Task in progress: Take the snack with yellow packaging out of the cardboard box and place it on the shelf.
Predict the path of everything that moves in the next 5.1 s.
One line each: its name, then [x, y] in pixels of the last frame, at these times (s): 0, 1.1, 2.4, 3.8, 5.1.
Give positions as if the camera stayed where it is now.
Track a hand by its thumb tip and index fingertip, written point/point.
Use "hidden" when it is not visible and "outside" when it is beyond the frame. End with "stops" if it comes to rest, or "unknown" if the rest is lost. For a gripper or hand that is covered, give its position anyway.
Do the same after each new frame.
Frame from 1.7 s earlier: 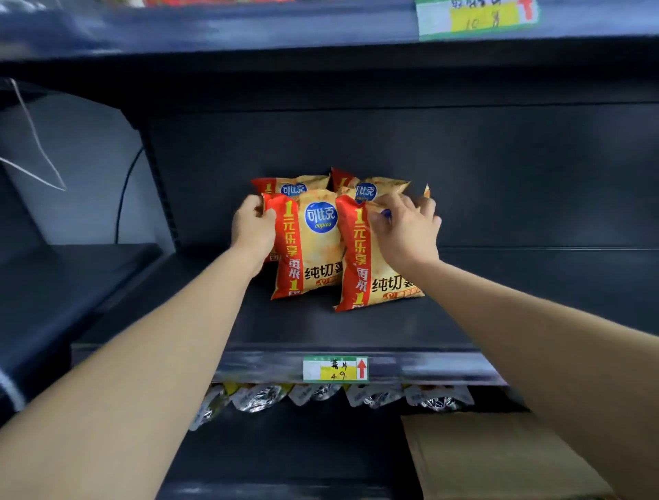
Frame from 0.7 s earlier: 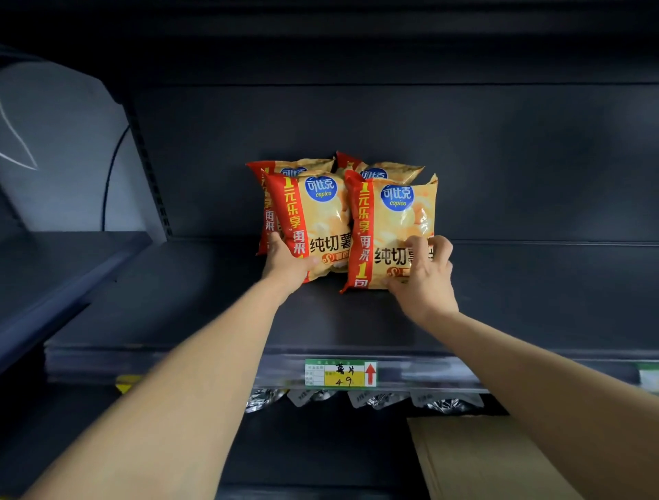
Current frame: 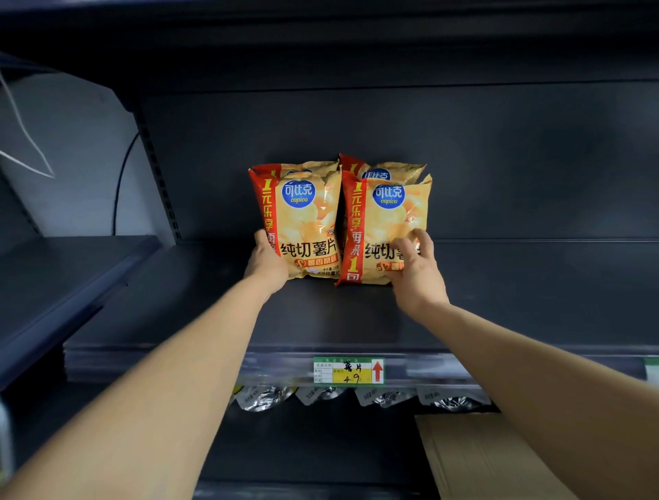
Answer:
yellow potato chip bag: [299, 223] [300, 193] stops
yellow potato chip bag: [383, 228] [396, 177] stops
yellow potato chip bag: hidden hidden outside [298, 232] [292, 244]
yellow potato chip bag: hidden outside outside [438, 250] [411, 241]
left hand: [275, 257]/[269, 236] outside outside [281, 192]/[292, 193] [276, 267]/[255, 191]
right hand: [397, 274]/[391, 242] outside outside [498, 170]/[525, 179] [399, 279]/[453, 230]

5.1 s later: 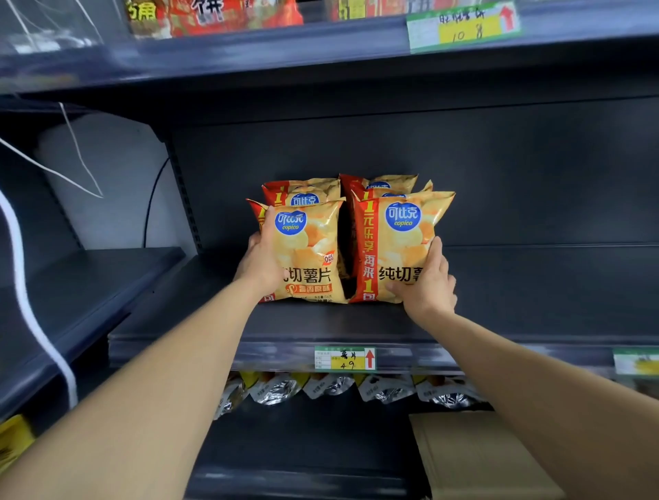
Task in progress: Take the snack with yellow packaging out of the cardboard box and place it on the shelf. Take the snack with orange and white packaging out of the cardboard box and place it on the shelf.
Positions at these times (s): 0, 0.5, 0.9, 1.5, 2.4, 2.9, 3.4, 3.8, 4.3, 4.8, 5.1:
orange and white rice cracker bag: outside outside outside outside outside outside [575, 212] [554, 213] [554, 215] [592, 253] [592, 253]
left hand: [283, 269]/[265, 205] [285, 274]/[245, 214] [353, 277]/[336, 246] outside outside [619, 263]/[570, 231] [527, 220]/[491, 184] [498, 234]/[477, 217] [503, 250]/[489, 220] [596, 322]/[604, 314] outside
right hand: [389, 279]/[436, 235] [397, 280]/[442, 247] [451, 291]/[458, 276] outside outside outside [597, 202]/[637, 183] [572, 227]/[617, 208] [578, 245]/[579, 232] [634, 317]/[624, 313] [638, 497]/[628, 496]

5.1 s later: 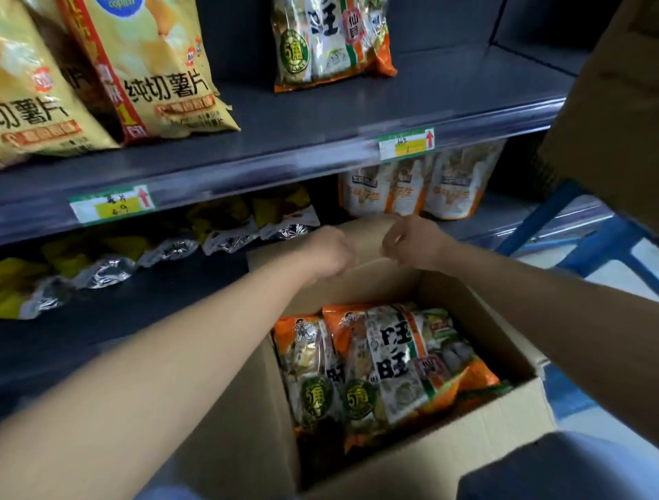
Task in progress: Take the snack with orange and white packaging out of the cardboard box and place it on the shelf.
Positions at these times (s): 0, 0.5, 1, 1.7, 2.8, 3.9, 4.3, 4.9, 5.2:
orange and white rice cracker bag: [402, 366] [402, 368] [398, 365] [419, 247] [344, 25] [340, 14] [341, 5] [342, 70] [342, 70]
left hand: [353, 262]/[356, 261] [375, 345]/[352, 334] [386, 344]/[352, 345] [400, 225]/[360, 219] [308, 47]/outside [295, 73]/[287, 37] [296, 60]/[290, 35] [342, 277]/[343, 271] [340, 334]/[333, 331]
right hand: [386, 246]/[385, 250] [430, 339]/[446, 332] [433, 334]/[436, 333] [461, 211]/[451, 212] [381, 29]/[400, 9] [367, 77]/[378, 49] [391, 66]/[392, 46] [366, 257]/[369, 266] [385, 313]/[405, 322]

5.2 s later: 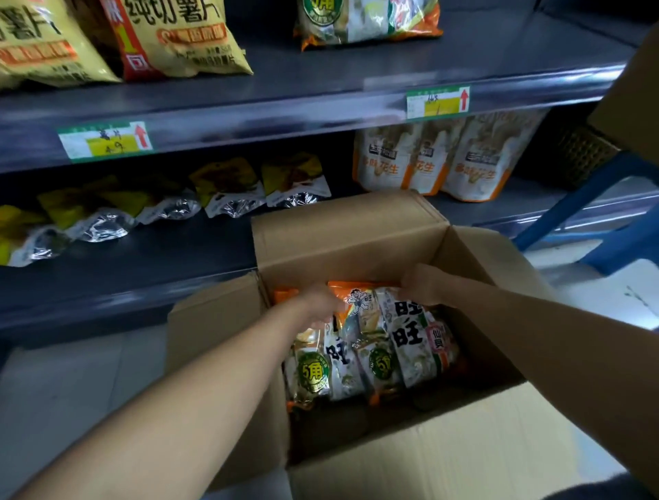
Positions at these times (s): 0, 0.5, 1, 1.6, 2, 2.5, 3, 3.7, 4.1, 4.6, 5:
orange and white rice cracker bag: [393, 335] [407, 333] [394, 266] outside outside outside outside outside stops
orange and white rice cracker bag: [321, 356] [321, 356] [321, 356] [321, 356] [321, 356] [321, 356] [321, 356] [321, 356] [336, 347] [340, 347] [355, 311]
left hand: [344, 308]/[337, 305] [366, 298]/[364, 298] [385, 211]/[403, 198] outside outside outside outside [347, 248]/[340, 248] [318, 317]/[301, 314] [329, 315]/[279, 302] unknown
right hand: [394, 292]/[415, 301] [421, 298]/[425, 304] [443, 247]/[439, 258] outside outside outside outside [370, 227]/[378, 236] [354, 312]/[361, 313] [367, 324]/[365, 322] [371, 270]/[376, 274]

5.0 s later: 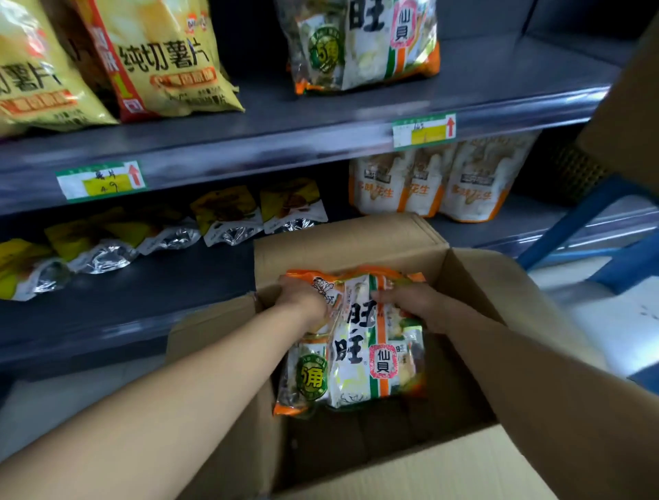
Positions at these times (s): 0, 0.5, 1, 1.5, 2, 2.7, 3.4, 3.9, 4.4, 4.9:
yellow potato chip bag: [31, 67] [31, 67] [31, 67] [31, 67] [31, 67] [31, 67] [31, 67] [8, 64] [38, 66] [28, 59]
yellow potato chip bag: [160, 46] [160, 46] [160, 46] [160, 46] [160, 46] [160, 46] [160, 46] [165, 41] [177, 53] [167, 45]
orange and white rice cracker bag: [352, 340] [417, 147] outside outside outside outside outside stops
right hand: [366, 298]/[373, 301] [429, 85]/[445, 85] outside [419, 17]/outside [434, 9]/outside [377, 23]/outside [380, 7]/outside [162, 34]/outside [146, 51]/outside [147, 51]/outside

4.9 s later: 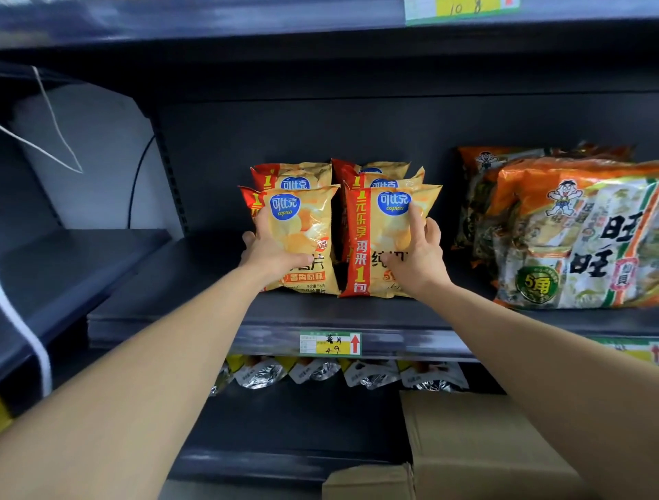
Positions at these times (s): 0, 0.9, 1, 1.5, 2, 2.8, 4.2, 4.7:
left hand: [312, 258]/[268, 207] [397, 216]/[409, 193] [406, 191]/[434, 173] outside unknown
right hand: [386, 253]/[412, 201] [461, 229]/[436, 195] [493, 209]/[450, 183] outside unknown

